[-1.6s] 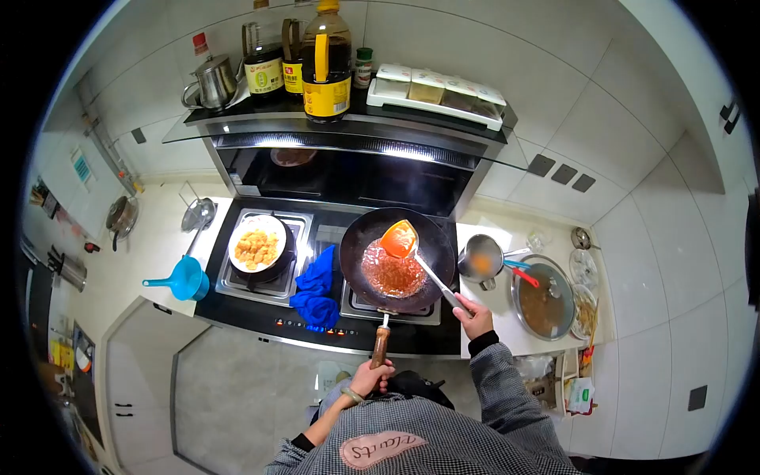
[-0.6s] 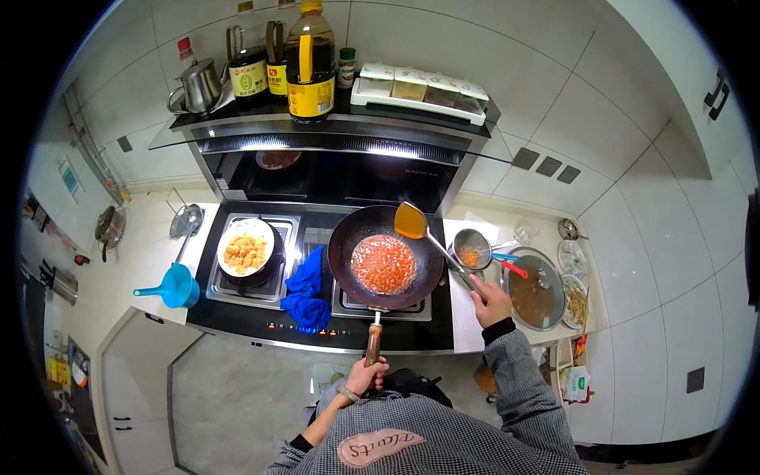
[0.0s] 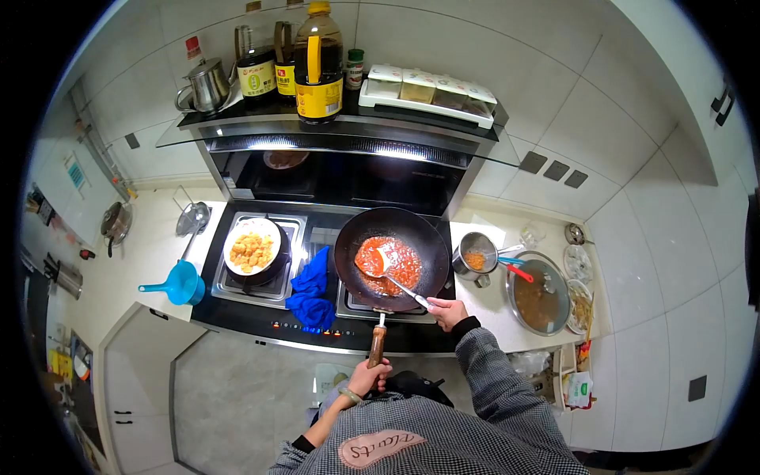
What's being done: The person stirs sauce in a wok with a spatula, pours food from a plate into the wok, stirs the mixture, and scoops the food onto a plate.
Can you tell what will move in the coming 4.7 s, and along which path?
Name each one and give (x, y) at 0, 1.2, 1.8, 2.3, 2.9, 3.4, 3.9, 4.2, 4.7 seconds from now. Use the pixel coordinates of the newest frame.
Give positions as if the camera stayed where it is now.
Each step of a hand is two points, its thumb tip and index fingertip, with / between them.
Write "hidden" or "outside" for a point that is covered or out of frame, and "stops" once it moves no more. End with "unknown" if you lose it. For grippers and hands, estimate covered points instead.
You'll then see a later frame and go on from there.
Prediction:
metal spatula with red handle: (397, 284) (445, 266) (417, 286) (409, 291) (400, 277) (422, 266) (442, 262) stops
right hand: (431, 308)/(428, 299) (477, 302)/(477, 287) (440, 305)/(438, 298) (436, 311)/(434, 302) (428, 303)/(428, 293) (454, 309)/(456, 293) (473, 307)/(472, 290) stops

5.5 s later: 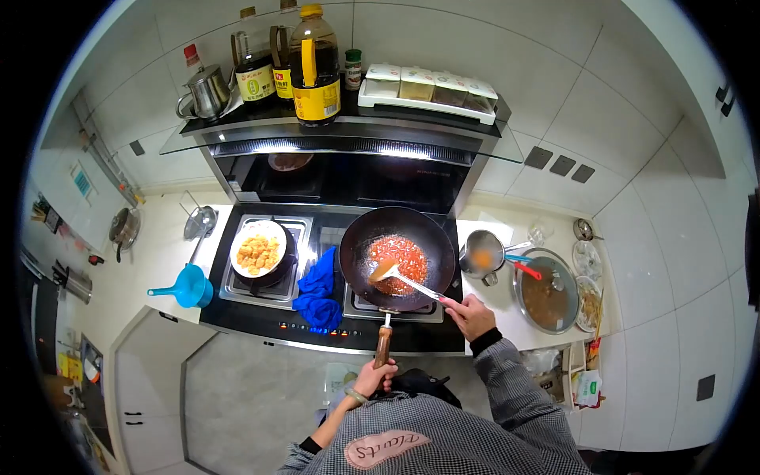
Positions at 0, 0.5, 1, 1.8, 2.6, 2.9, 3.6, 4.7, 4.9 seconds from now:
metal spatula with red handle: (412, 283) (417, 277) (429, 281) (417, 295) (415, 261) (414, 282) (405, 270) (446, 286) (424, 289)
right hand: (449, 312)/(446, 300) (447, 308)/(447, 298) (452, 312)/(453, 301) (441, 323)/(441, 314) (437, 290)/(438, 281) (451, 304)/(449, 297) (435, 302)/(437, 286) (474, 295)/(471, 303) (458, 293)/(457, 299)

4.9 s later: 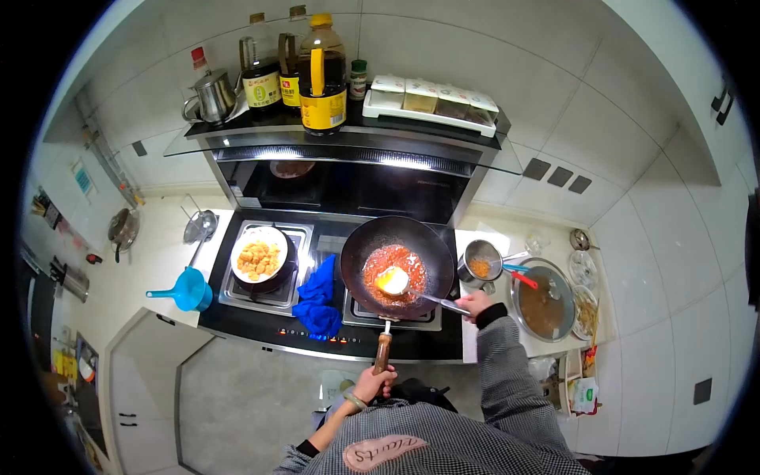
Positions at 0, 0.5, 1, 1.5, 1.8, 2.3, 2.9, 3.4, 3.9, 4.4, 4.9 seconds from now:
metal spatula with red handle: (424, 297) (435, 296) (427, 275) (418, 273) (452, 274) (412, 285) (446, 269) (452, 263) (449, 272) (416, 290) (429, 294)
right hand: (457, 301)/(456, 307) (473, 296)/(472, 303) (456, 286)/(456, 292) (454, 286)/(455, 283) (475, 298)/(477, 296) (447, 312)/(444, 309) (478, 308)/(480, 300) (486, 308)/(487, 299) (477, 302)/(478, 293) (451, 306)/(451, 307) (458, 306)/(461, 312)

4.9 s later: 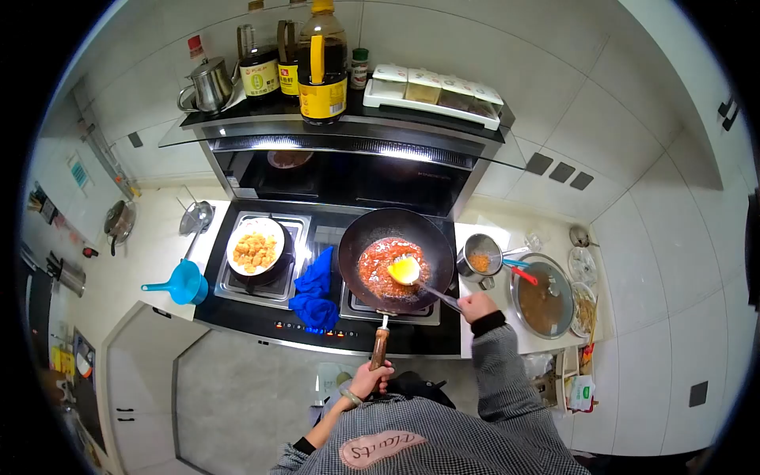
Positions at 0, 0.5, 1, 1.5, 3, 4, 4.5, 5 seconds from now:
metal spatula with red handle: (429, 289) (412, 295) (418, 274) (422, 296) (408, 236) (421, 284) (435, 266) (406, 285)
right hand: (457, 302)/(460, 307) (449, 300)/(450, 306) (448, 292)/(450, 297) (455, 303)/(458, 308) (437, 245)/(438, 238) (462, 308)/(448, 299) (463, 306)/(467, 290) (445, 314)/(439, 308)

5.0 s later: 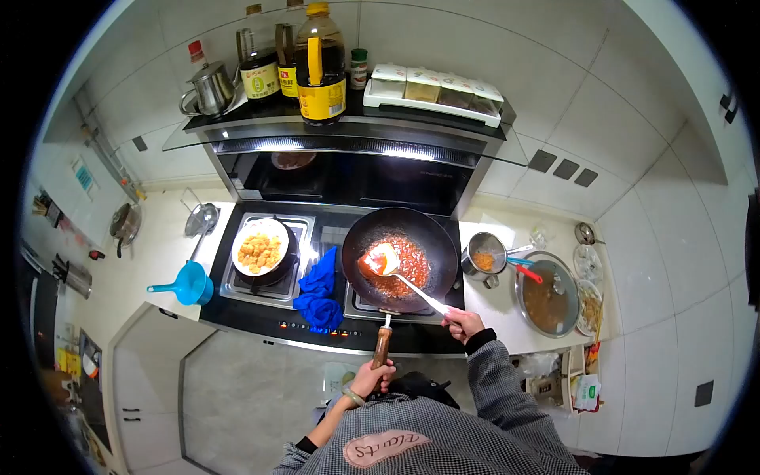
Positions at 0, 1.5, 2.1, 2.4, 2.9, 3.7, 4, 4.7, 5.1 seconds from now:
metal spatula with red handle: (408, 284) (442, 268) (430, 278) (432, 281) (440, 288) (430, 270) (419, 281) (424, 277) (447, 251)
round white plate: (260, 247) (260, 247) (259, 245) (273, 239) (363, 236) (361, 224) (308, 229) (264, 251) (263, 248)
golden fried food pieces: (259, 252) (259, 252) (258, 251) (269, 243) (393, 254) (430, 241) (415, 248) (386, 244) (383, 245)
left hand: (393, 369)/(391, 365) (372, 350)/(377, 355) (262, 267)/(267, 265) (262, 269)/(267, 266) (334, 249)/(329, 242) (329, 240)/(326, 235) (290, 253)/(298, 249) (273, 267)/(269, 260) (272, 265)/(271, 263)
right hand: (448, 313)/(442, 307) (476, 312)/(478, 295) (466, 328)/(463, 310) (467, 329)/(463, 309) (472, 334)/(466, 315) (454, 318)/(455, 300) (454, 323)/(450, 306) (458, 319)/(459, 301) (481, 282)/(482, 277)

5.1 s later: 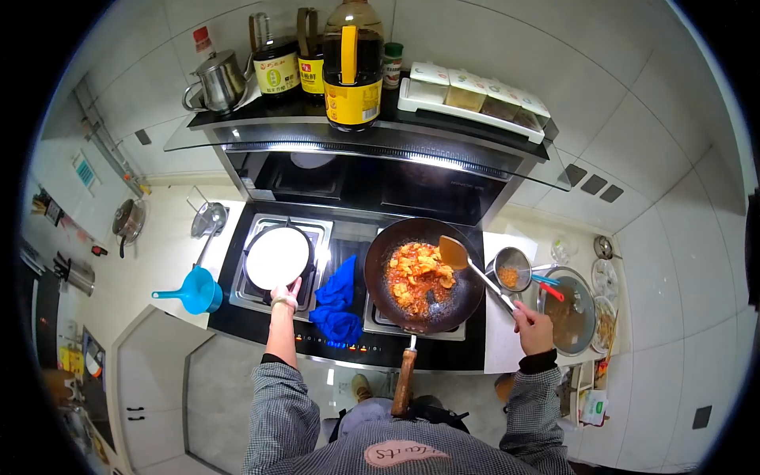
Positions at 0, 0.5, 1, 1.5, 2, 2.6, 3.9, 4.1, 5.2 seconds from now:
metal spatula with red handle: (481, 275) (437, 286) (461, 312) (468, 277) (448, 287) (466, 305) (476, 328) (468, 311) (476, 322)
golden fried food pieces: (419, 273) (408, 288) (428, 288) (416, 272) (413, 280) (434, 286) (447, 303) (439, 290) (445, 310)
left hand: (286, 275)/(285, 272) (354, 340)/(360, 348) (394, 381)/(397, 390) (393, 377)/(399, 381) (387, 370)/(396, 369) (410, 377)/(418, 379) (422, 385)/(419, 385) stops
right hand: (515, 311)/(515, 304) (486, 317)/(481, 307) (504, 348)/(502, 334) (514, 305)/(508, 301) (492, 319)/(489, 305) (507, 339)/(505, 324) (519, 356)/(513, 342) (502, 344)/(500, 330) (527, 354)/(519, 339)

